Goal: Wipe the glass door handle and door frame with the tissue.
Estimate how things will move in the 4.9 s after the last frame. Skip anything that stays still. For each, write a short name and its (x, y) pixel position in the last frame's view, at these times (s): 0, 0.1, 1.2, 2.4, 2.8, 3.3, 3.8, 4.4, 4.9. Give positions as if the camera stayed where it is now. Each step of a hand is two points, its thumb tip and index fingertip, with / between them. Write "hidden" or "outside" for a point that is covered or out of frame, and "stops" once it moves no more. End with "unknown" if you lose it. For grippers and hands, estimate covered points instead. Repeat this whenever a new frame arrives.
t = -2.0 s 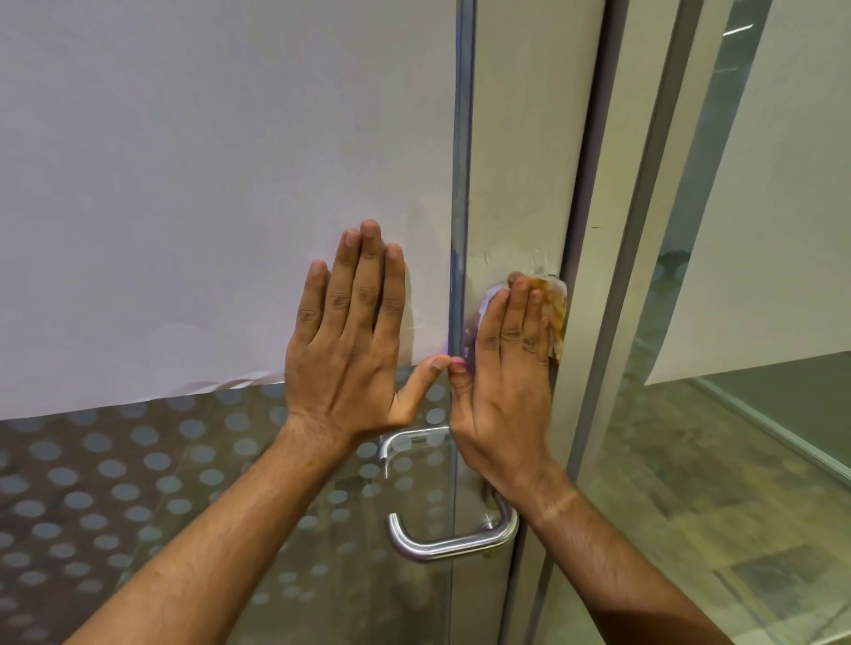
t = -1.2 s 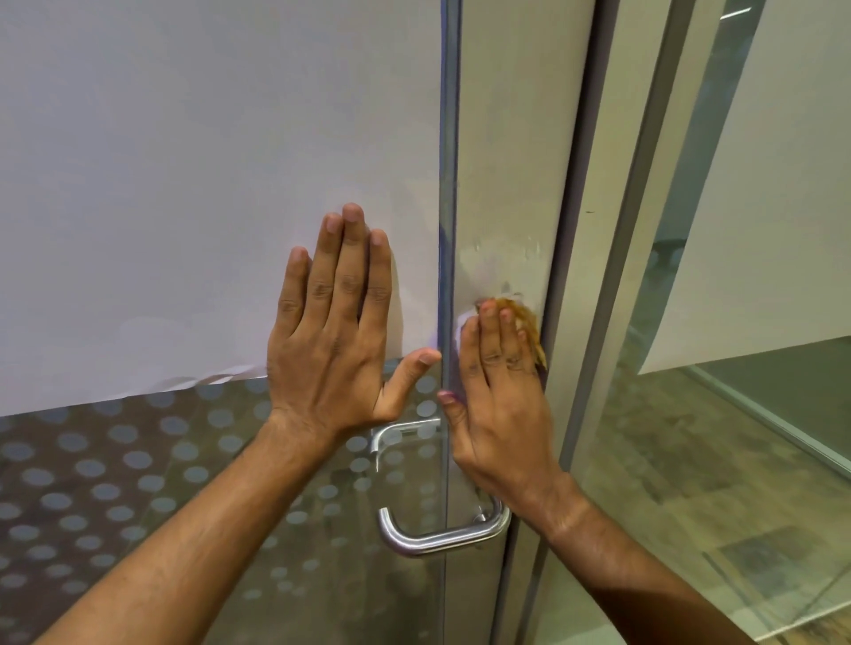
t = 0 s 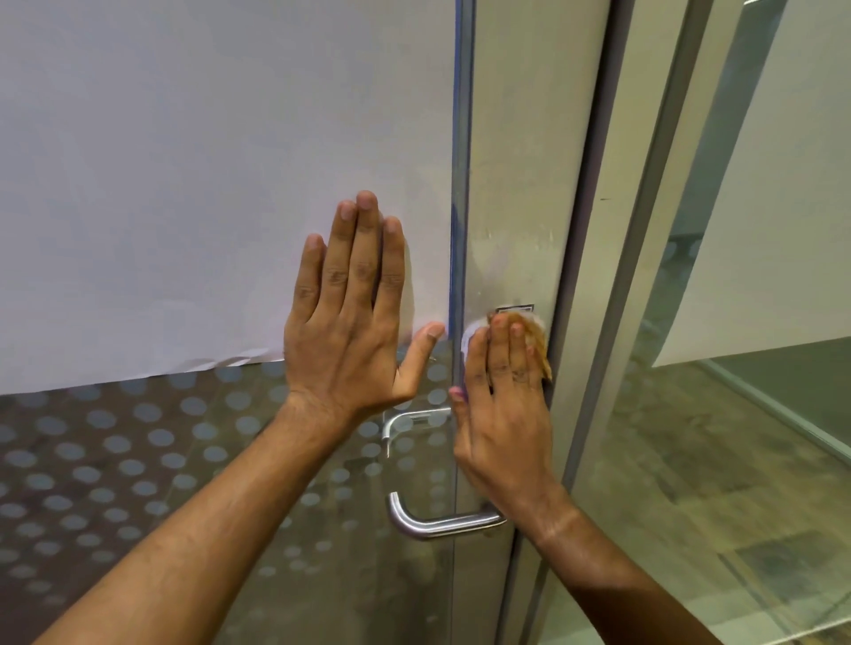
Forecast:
crumpled stained white tissue: (516, 336) (516, 355) (540, 250) (517, 246) (510, 293) (478, 313) (488, 314) (585, 260) (499, 321)
right hand: (458, 380)/(487, 324) (488, 398)/(490, 344) (520, 280)/(512, 226) (546, 293)/(534, 231) (540, 324)/(517, 282) (504, 368)/(477, 304) (517, 377)/(490, 306) (624, 265)/(643, 217) (483, 349)/(484, 326)

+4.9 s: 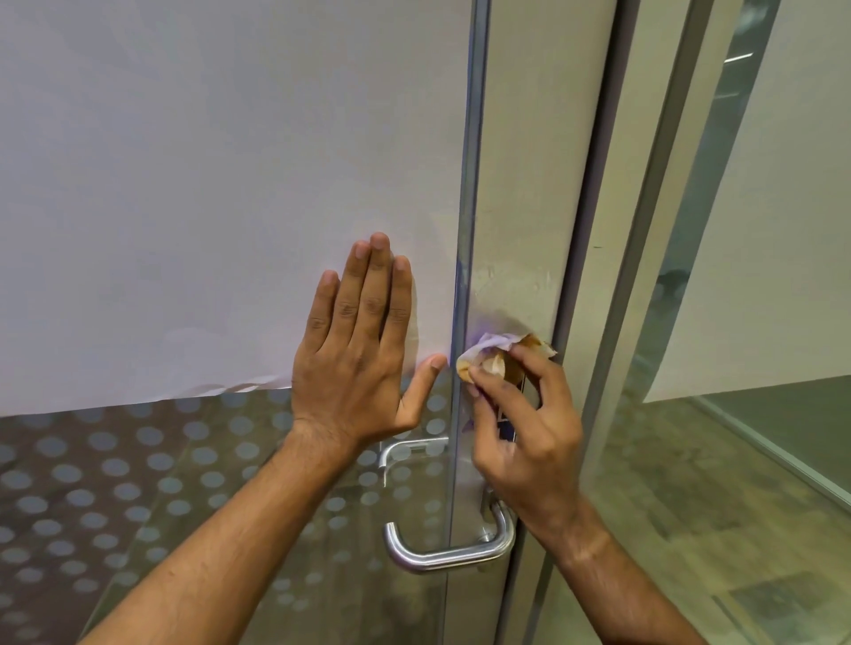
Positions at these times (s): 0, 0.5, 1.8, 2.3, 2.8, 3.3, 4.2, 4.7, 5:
crumpled stained white tissue: (499, 355) (525, 362) (501, 389) (481, 390) (493, 402) (488, 430) (464, 425) (469, 414) (498, 421)
left hand: (438, 338)/(387, 249) (437, 338)/(389, 248) (433, 349)/(395, 275) (432, 357)/(396, 284) (434, 357)/(398, 284) (435, 359)/(401, 287) (422, 356)/(403, 285) (402, 343)/(391, 270) (404, 343)/(392, 272)
right hand: (483, 381)/(485, 359) (485, 350)/(527, 327) (497, 441)/(479, 385) (490, 434)/(461, 388) (496, 458)/(476, 402) (472, 486)/(475, 418) (427, 427)/(505, 401) (439, 404)/(517, 396) (437, 380)/(515, 365)

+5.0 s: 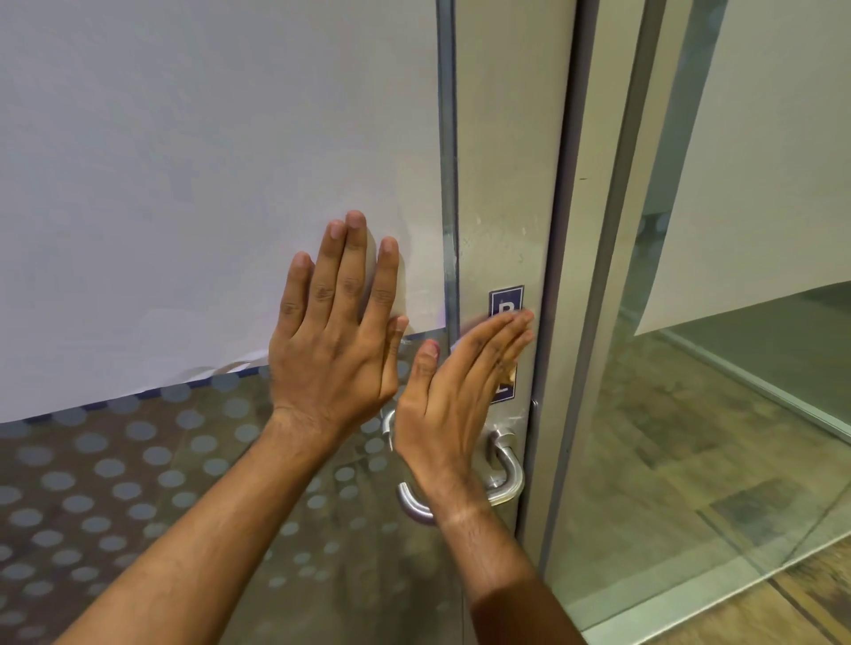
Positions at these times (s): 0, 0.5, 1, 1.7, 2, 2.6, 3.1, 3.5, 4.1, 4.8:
crumpled stained white tissue: (500, 368) (498, 358) (482, 335) (449, 379) (444, 388) (502, 296) (537, 312) (537, 264) (490, 349) (487, 387)
left hand: (398, 301)/(376, 226) (396, 303)/(378, 226) (395, 302)/(375, 227) (393, 302)/(376, 227) (392, 302)/(374, 225) (393, 303)/(376, 227) (393, 303)/(373, 225) (397, 303)/(377, 228) (408, 331)/(382, 264) (410, 335)/(392, 261)
right hand: (434, 336)/(510, 312) (415, 341)/(489, 303) (427, 335)/(490, 287) (406, 396)/(465, 339) (408, 394)/(478, 352) (468, 290)/(526, 246) (498, 338)/(515, 256) (495, 300)/(494, 222) (517, 405)/(487, 340) (426, 389)/(497, 379)

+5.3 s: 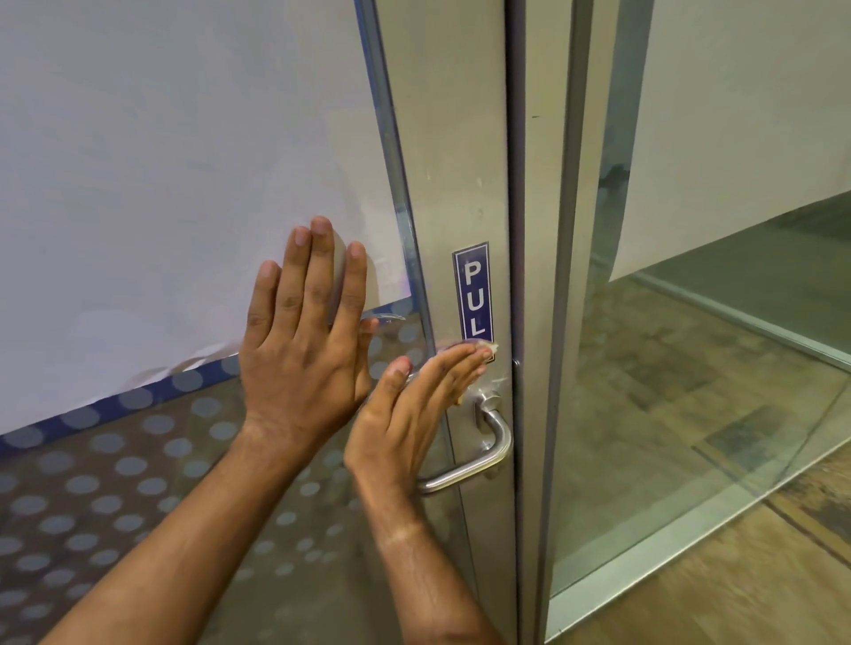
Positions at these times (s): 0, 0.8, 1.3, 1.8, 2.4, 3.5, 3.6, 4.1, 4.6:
crumpled stained white tissue: (465, 351) (459, 357) (463, 371) (467, 377) (469, 364) (442, 270) (448, 299) (444, 235) (446, 370)
right hand: (403, 357)/(475, 344) (424, 365)/(472, 332) (412, 377)/(471, 366) (409, 362)/(474, 365) (406, 364)/(477, 358) (456, 335)/(450, 268) (467, 350)/(454, 294) (476, 308)/(455, 239) (487, 420)/(445, 363)

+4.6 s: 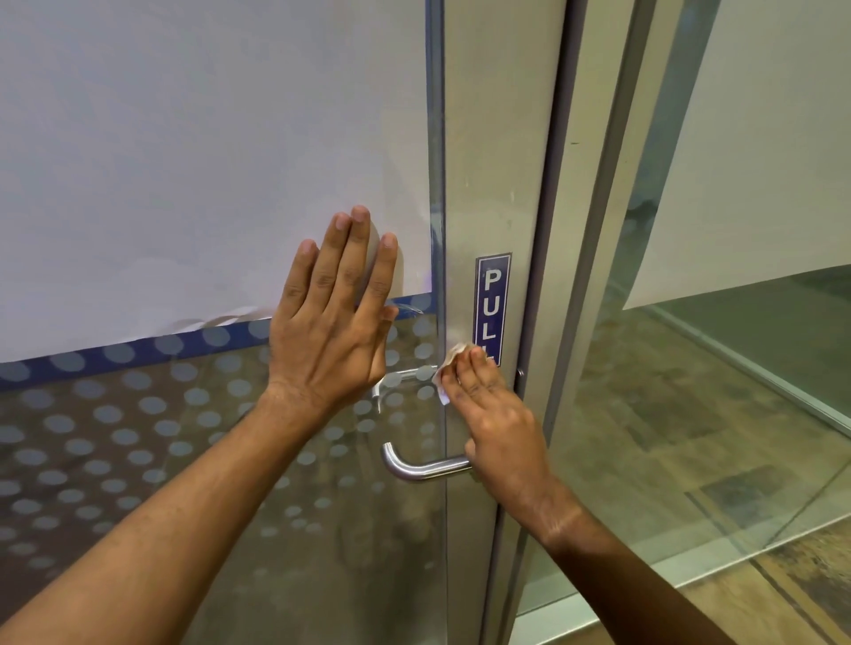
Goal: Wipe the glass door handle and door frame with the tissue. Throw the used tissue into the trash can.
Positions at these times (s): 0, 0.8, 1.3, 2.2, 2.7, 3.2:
crumpled stained white tissue: (452, 368) (454, 370) (282, 456) outside outside outside
left hand: (385, 291)/(376, 221) (375, 365)/(357, 293) (237, 497)/(184, 417) unknown
right hand: (484, 422)/(452, 361) (499, 405)/(469, 364) (339, 470)/(304, 445) outside outside outside

